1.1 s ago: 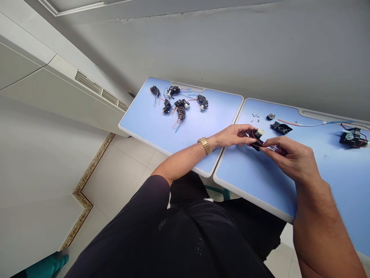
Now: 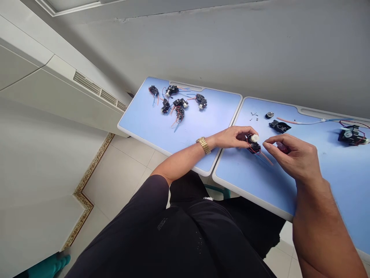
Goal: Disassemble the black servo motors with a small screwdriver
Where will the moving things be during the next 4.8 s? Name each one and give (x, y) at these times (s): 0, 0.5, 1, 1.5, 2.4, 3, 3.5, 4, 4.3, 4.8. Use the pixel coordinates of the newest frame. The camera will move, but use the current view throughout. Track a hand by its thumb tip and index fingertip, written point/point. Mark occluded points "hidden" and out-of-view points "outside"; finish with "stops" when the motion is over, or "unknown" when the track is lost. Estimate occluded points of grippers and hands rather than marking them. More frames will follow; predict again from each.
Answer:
black servo motor with wires: (253, 144) (233, 122) (253, 133) (257, 136) (245, 135) stops
small screwdriver with red collar: hidden hidden hidden hidden (327, 131) (300, 138) (305, 138) (294, 138) (292, 138) (291, 139)
left hand: (252, 148)/(256, 140) (234, 117)/(233, 118) (253, 122)/(252, 135) (258, 124)/(253, 138) (248, 145)/(252, 133) (245, 141)/(249, 131) stops
right hand: (265, 144)/(265, 146) (268, 140)/(268, 145) (257, 142)/(267, 126) (259, 143)/(257, 134) (317, 130)/(303, 134) (318, 138)/(305, 135) (331, 138)/(311, 138) (308, 138)/(293, 138) (305, 138)/(292, 139) (303, 138)/(292, 139)

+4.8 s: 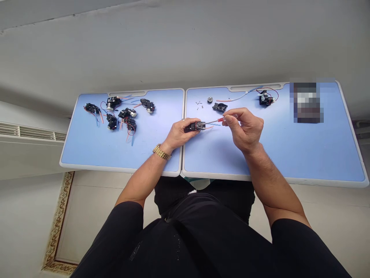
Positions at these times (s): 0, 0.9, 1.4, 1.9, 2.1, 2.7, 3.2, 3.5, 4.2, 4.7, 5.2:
small screwdriver with red collar: (221, 120) (218, 123) (217, 123) (216, 121) (215, 122) (216, 119) (214, 118) (205, 119) stops
right hand: (226, 117)/(224, 120) (224, 122)/(219, 126) (222, 121)/(219, 123) (218, 123)/(216, 120) (216, 119)/(218, 121) (219, 121)/(217, 120) (216, 119)/(211, 116) (206, 114)/(204, 116) (202, 114)/(203, 114) (203, 113)/(199, 112) (203, 115)/(198, 109)

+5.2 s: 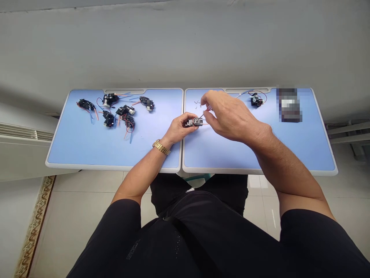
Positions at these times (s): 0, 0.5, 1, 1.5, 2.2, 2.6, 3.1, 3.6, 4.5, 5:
small screwdriver with red collar: (205, 113) (204, 113) (211, 111) (209, 112) (199, 119) (199, 120) (199, 121) (198, 121) (212, 116) (220, 119)
right hand: (204, 111)/(200, 107) (206, 110)/(203, 107) (213, 108)/(206, 106) (213, 118)/(209, 115) (199, 121)/(200, 122) (200, 122)/(199, 122) (200, 121)/(199, 122) (200, 120)/(202, 124) (217, 117)/(215, 119) (215, 114)/(223, 120)

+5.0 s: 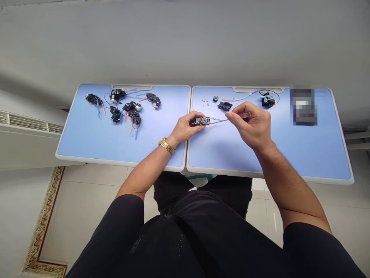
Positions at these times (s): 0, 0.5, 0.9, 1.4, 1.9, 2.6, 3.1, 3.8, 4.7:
small screwdriver with red collar: (228, 119) (226, 116) (226, 116) (226, 115) (219, 117) (221, 112) (217, 115) (222, 112) (225, 101)
right hand: (224, 114)/(232, 120) (227, 107)/(230, 115) (227, 106)/(232, 115) (227, 107)/(231, 115) (222, 112)/(222, 115) (217, 114)/(215, 110) (219, 111)/(217, 109) (226, 112)/(218, 110) (226, 102)/(220, 105)

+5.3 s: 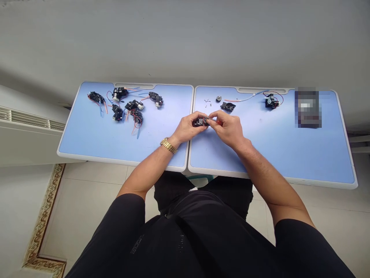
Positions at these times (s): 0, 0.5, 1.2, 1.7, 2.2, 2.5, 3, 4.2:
small screwdriver with red collar: (219, 113) (213, 120) (211, 103) (225, 104) (221, 117) (230, 113) (238, 113) (214, 111)
right hand: (209, 121)/(209, 121) (210, 121)/(208, 122) (212, 107)/(211, 108) (222, 106)/(222, 112) (218, 120)/(216, 119) (226, 117)/(228, 114) (236, 114)/(241, 115) (209, 128)/(206, 120)

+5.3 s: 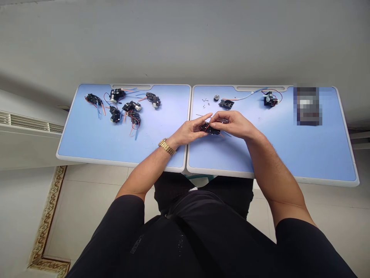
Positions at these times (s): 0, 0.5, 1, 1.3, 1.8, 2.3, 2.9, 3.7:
black servo motor with wires: (210, 128) (211, 127) (209, 121) (203, 114) (201, 112) (199, 108) (208, 120) (209, 128)
small screwdriver with red collar: (210, 117) (216, 111) (230, 119) (224, 128) (224, 132) (224, 132) (234, 129) (235, 112)
left hand: (207, 137)/(214, 117) (208, 134)/(213, 120) (209, 127)/(208, 118) (204, 117)/(202, 113) (201, 114)/(201, 112) (197, 107)/(199, 112) (209, 127)/(209, 118) (206, 132)/(212, 124)
right hand: (209, 126)/(212, 127) (218, 122)/(218, 124) (226, 131)/(225, 132) (224, 138)/(222, 140) (224, 142)/(223, 144) (226, 141)/(224, 144) (232, 138)/(230, 139) (239, 107)/(236, 110)

